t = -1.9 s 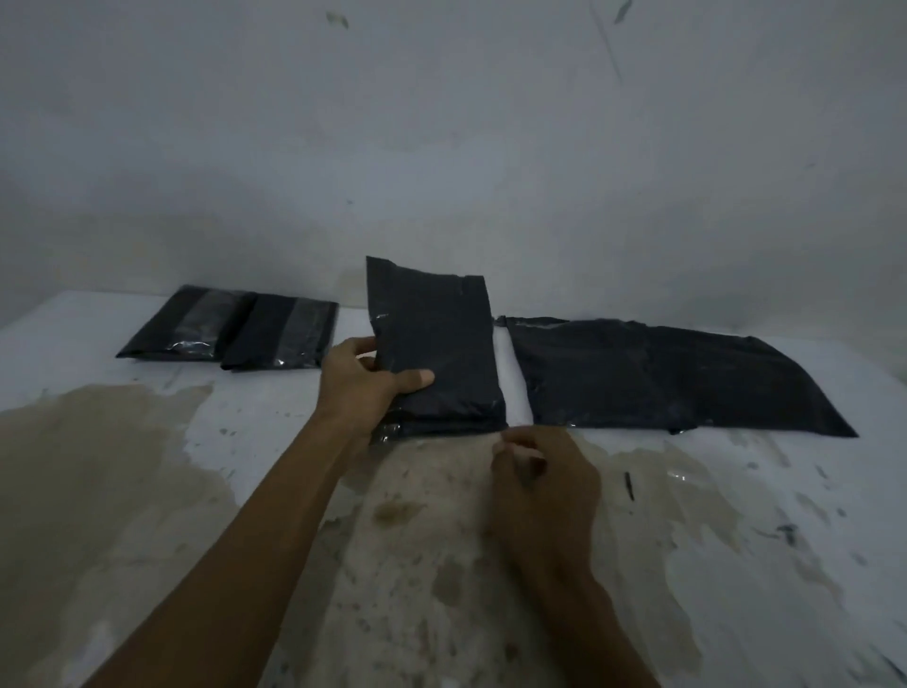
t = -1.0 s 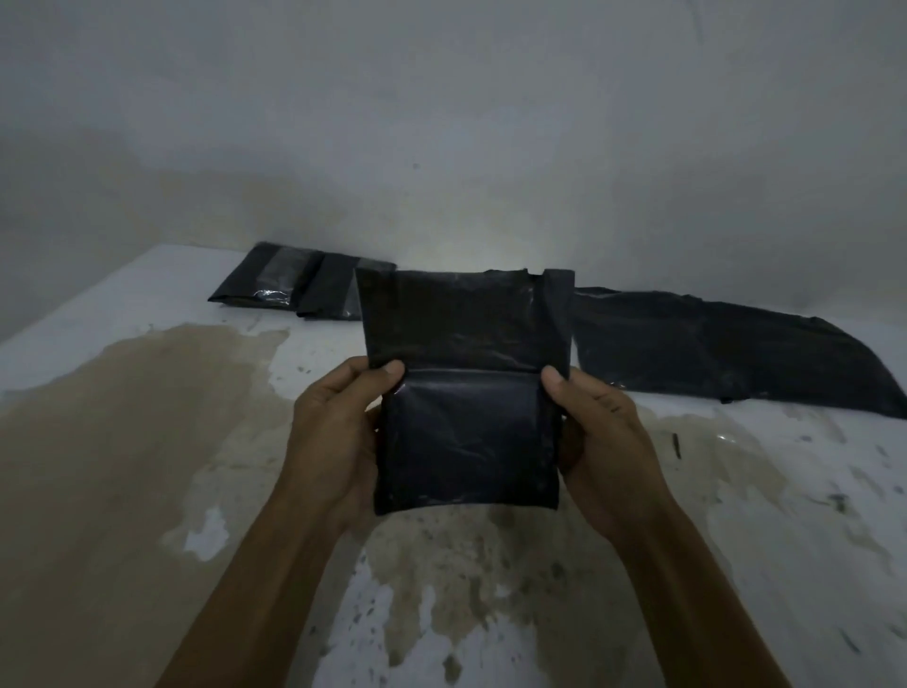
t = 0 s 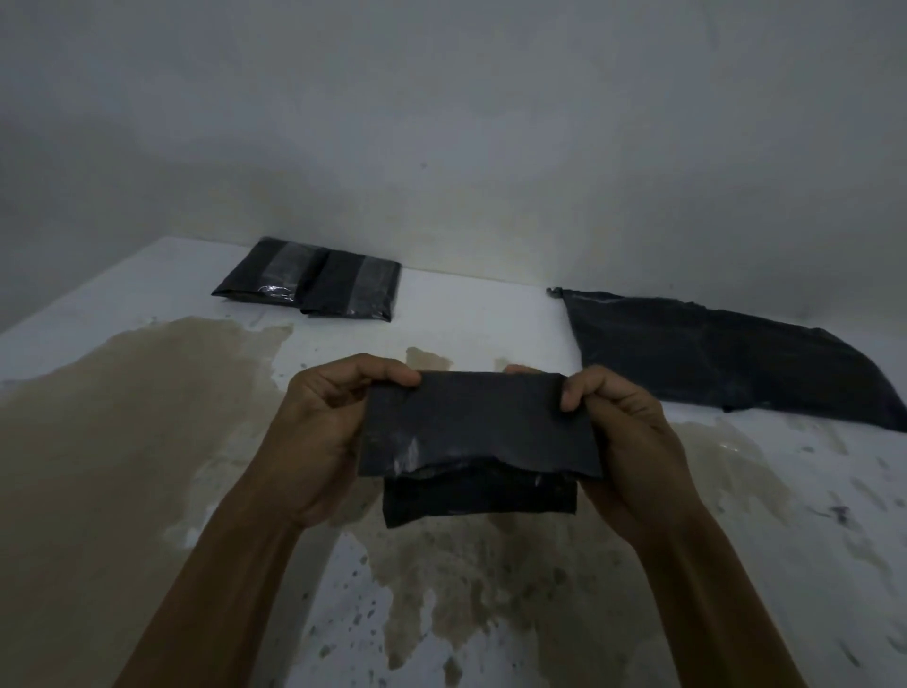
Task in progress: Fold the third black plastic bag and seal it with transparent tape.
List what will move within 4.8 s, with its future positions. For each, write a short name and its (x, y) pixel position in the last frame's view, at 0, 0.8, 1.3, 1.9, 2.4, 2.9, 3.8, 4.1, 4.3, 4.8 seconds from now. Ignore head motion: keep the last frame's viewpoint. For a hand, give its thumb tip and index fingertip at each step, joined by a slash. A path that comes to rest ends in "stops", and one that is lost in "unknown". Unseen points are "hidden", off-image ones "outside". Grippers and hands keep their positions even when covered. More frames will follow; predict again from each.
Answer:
small black plastic bag: (480, 443) (495, 460) (492, 448) (489, 429) (493, 412) (505, 490) (498, 534) (512, 536) (557, 569) (515, 524)
left hand: (399, 398)/(423, 389) (439, 428)/(419, 371) (443, 407)/(428, 365) (403, 354)/(426, 367) (439, 414)/(445, 384) (460, 466)/(463, 444) (515, 643)/(490, 539) (534, 623)/(492, 559) (584, 539)/(562, 532) (651, 424)/(652, 432)
right hand: (566, 397)/(561, 416) (588, 399)/(555, 364) (542, 457)/(527, 414) (535, 445)/(529, 398) (550, 445)/(535, 401) (566, 509)/(602, 428) (546, 618)/(540, 555) (555, 625)/(544, 553) (622, 579)/(606, 501) (763, 526)/(738, 487)

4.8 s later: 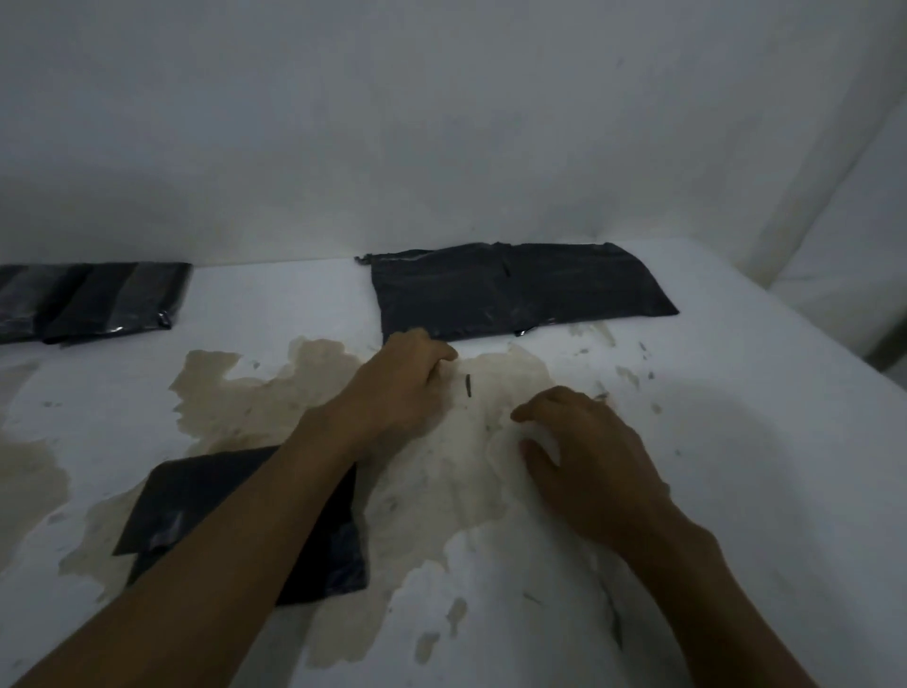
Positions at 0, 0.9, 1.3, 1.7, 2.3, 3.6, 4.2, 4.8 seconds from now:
small black plastic bag: (234, 518) (234, 518) (234, 518) (234, 518) (234, 518) (234, 518) (234, 518) (221, 542)
strip of transparent tape: (479, 461) (491, 460) (488, 461) (489, 429) (390, 388) (126, 520) (164, 519) (182, 536)
left hand: (432, 365)/(446, 372) (453, 370)/(483, 387) (464, 383)/(476, 370) (466, 328)/(468, 302) (329, 260)/(321, 204) (64, 523)/(60, 486) (126, 507)/(79, 474) (144, 524)/(91, 484)
right hand: (520, 430)/(504, 401) (516, 429)/(502, 396) (519, 436)/(509, 403) (487, 427)/(508, 380) (451, 508)/(450, 507) (310, 447)/(329, 481) (317, 465)/(335, 485) (320, 483)/(334, 495)

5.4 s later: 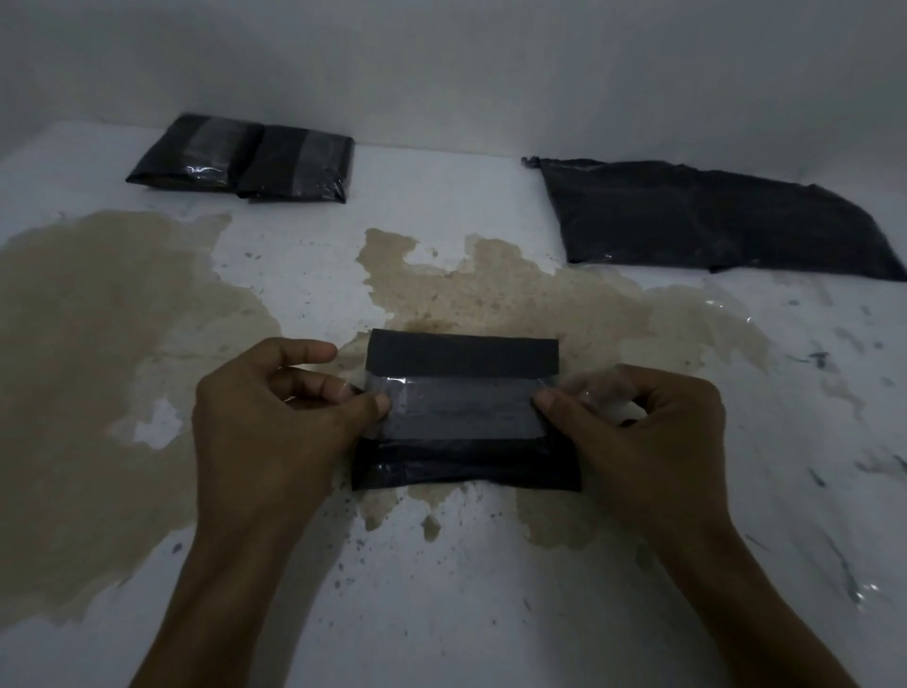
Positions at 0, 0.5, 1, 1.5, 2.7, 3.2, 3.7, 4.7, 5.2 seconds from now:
small black plastic bag: (465, 413) (465, 415) (465, 415) (467, 413) (490, 413) (480, 410) (458, 417) (500, 425) (488, 422)
strip of transparent tape: (465, 407) (465, 413) (464, 414) (473, 415) (519, 418) (504, 414) (477, 423) (539, 440) (518, 441)
left hand: (385, 394)/(343, 347) (386, 403)/(346, 354) (390, 400)/(331, 355) (418, 395)/(381, 280) (494, 419)/(503, 423) (470, 382)/(472, 385) (530, 419)/(534, 359) (563, 422)/(591, 350) (563, 436)/(580, 355)
right hand: (548, 386)/(563, 411) (550, 395)/(565, 415) (548, 396)/(561, 409) (553, 398)/(575, 433) (534, 404)/(614, 449) (540, 401)/(589, 437) (549, 398)/(586, 440) (687, 373)/(628, 395) (603, 399)/(550, 354)

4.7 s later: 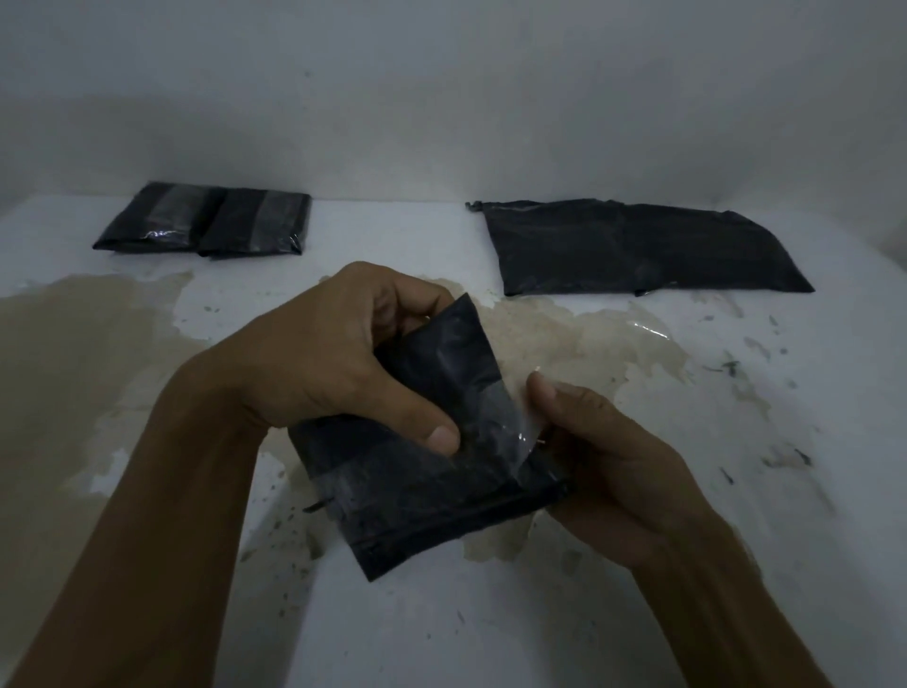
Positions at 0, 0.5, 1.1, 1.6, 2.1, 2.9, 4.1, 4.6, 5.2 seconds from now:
small black plastic bag: (422, 451) (419, 450) (433, 441) (404, 438) (424, 428) (432, 332) (363, 391) (361, 397) (365, 406)
strip of transparent tape: (432, 461) (426, 464) (437, 460) (412, 453) (428, 447) (378, 272) (354, 376) (353, 391) (354, 412)
left hand: (453, 444)/(479, 380) (453, 455)/(471, 385) (459, 444)/(483, 375) (461, 429)/(464, 357) (460, 427)/(461, 346) (361, 318)/(333, 282) (318, 311)/(341, 338) (312, 341)/(321, 375) (345, 378)/(353, 382)
right hand: (539, 395)/(510, 416) (490, 421)/(470, 384) (492, 436)/(482, 401) (486, 430)/(470, 390) (519, 395)/(490, 392) (463, 417)/(467, 348) (378, 376)/(398, 289) (369, 402)/(363, 363) (365, 388)/(368, 377)

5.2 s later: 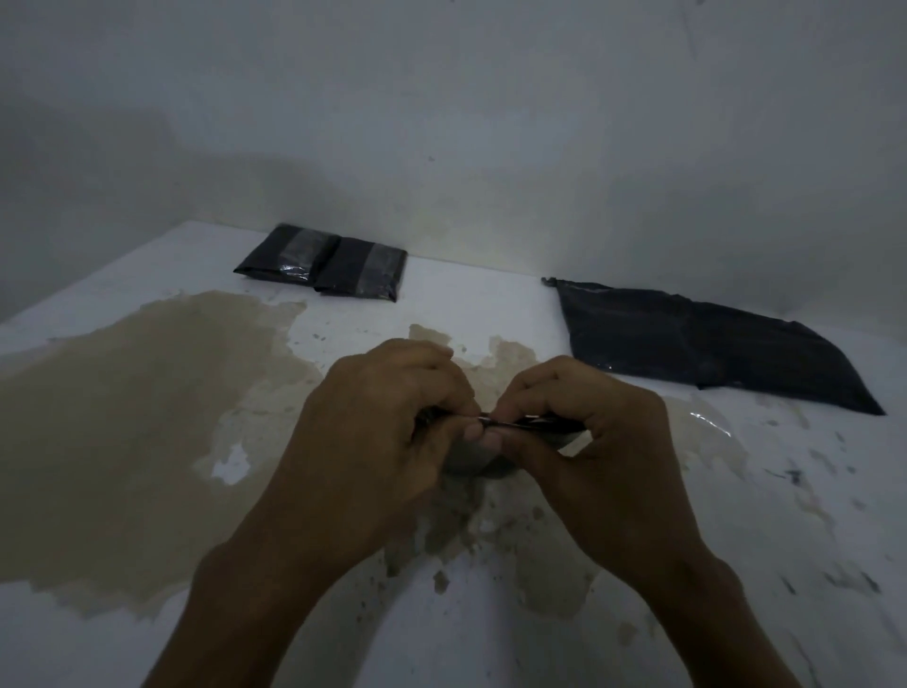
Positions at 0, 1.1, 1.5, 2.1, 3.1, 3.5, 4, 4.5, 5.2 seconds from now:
small black plastic bag: (485, 443) (513, 388) (510, 401) (473, 416) (475, 423) (477, 425) (483, 429) (483, 374) (423, 302)
strip of transparent tape: (475, 445) (511, 391) (510, 411) (474, 421) (478, 432) (479, 433) (482, 436) (482, 377) (423, 302)
left hand: (480, 417)/(475, 421) (447, 395)/(448, 419) (476, 445)/(478, 419) (428, 441)/(446, 436) (400, 413)/(435, 413) (398, 415)/(427, 407) (431, 416)/(449, 412) (479, 391)/(454, 342) (423, 334)/(388, 296)
right hand: (485, 428)/(488, 419) (542, 436)/(551, 384) (527, 439)/(537, 399) (548, 429)/(508, 423) (563, 426)/(515, 417) (573, 425)/(525, 429) (547, 435)/(519, 428) (504, 402)/(513, 376) (454, 326)/(468, 320)

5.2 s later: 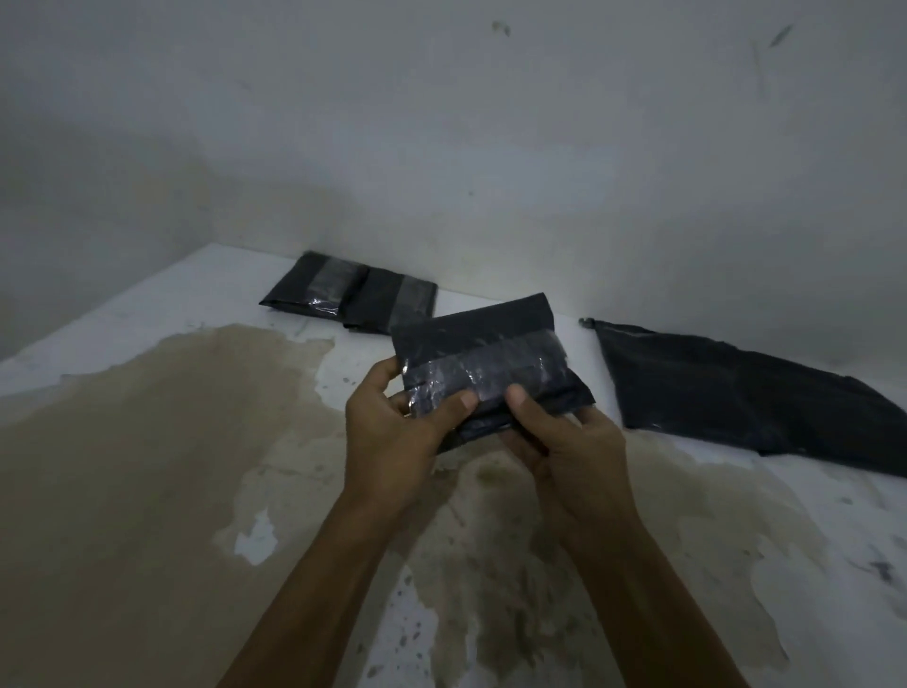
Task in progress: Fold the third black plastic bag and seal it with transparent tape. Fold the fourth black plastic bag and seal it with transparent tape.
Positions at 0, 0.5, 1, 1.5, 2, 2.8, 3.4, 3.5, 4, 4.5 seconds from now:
small black plastic bag: (486, 372) (465, 346) (460, 313) (456, 309) (507, 320) (507, 320) (507, 320) (507, 320) (507, 320) hidden
strip of transparent tape: (485, 370) (485, 359) (485, 323) (482, 318) (492, 323) (492, 323) (492, 323) (492, 323) hidden hidden
large black plastic bag with ragged opening: (677, 384) (677, 384) (677, 384) (677, 384) (677, 384) (677, 398) (673, 371) (636, 384) (545, 440) (581, 443)
left hand: (477, 400)/(436, 352) (477, 425)/(439, 379) (465, 431)/(443, 404) (465, 432)/(444, 406) (495, 449)/(486, 436) (560, 501)/(548, 491) (556, 452)/(541, 416) (551, 437)/(526, 394) (497, 406)/(505, 386) (548, 457)/(542, 433)
right hand: (514, 394)/(522, 380) (511, 352)/(526, 345) (504, 309)/(519, 304) (506, 309)/(503, 312) (610, 377)/(614, 364) (677, 416)/(734, 407) (681, 441)/(769, 383) (641, 476)/(736, 399) (670, 457)/(625, 424) (712, 471)/(664, 469)

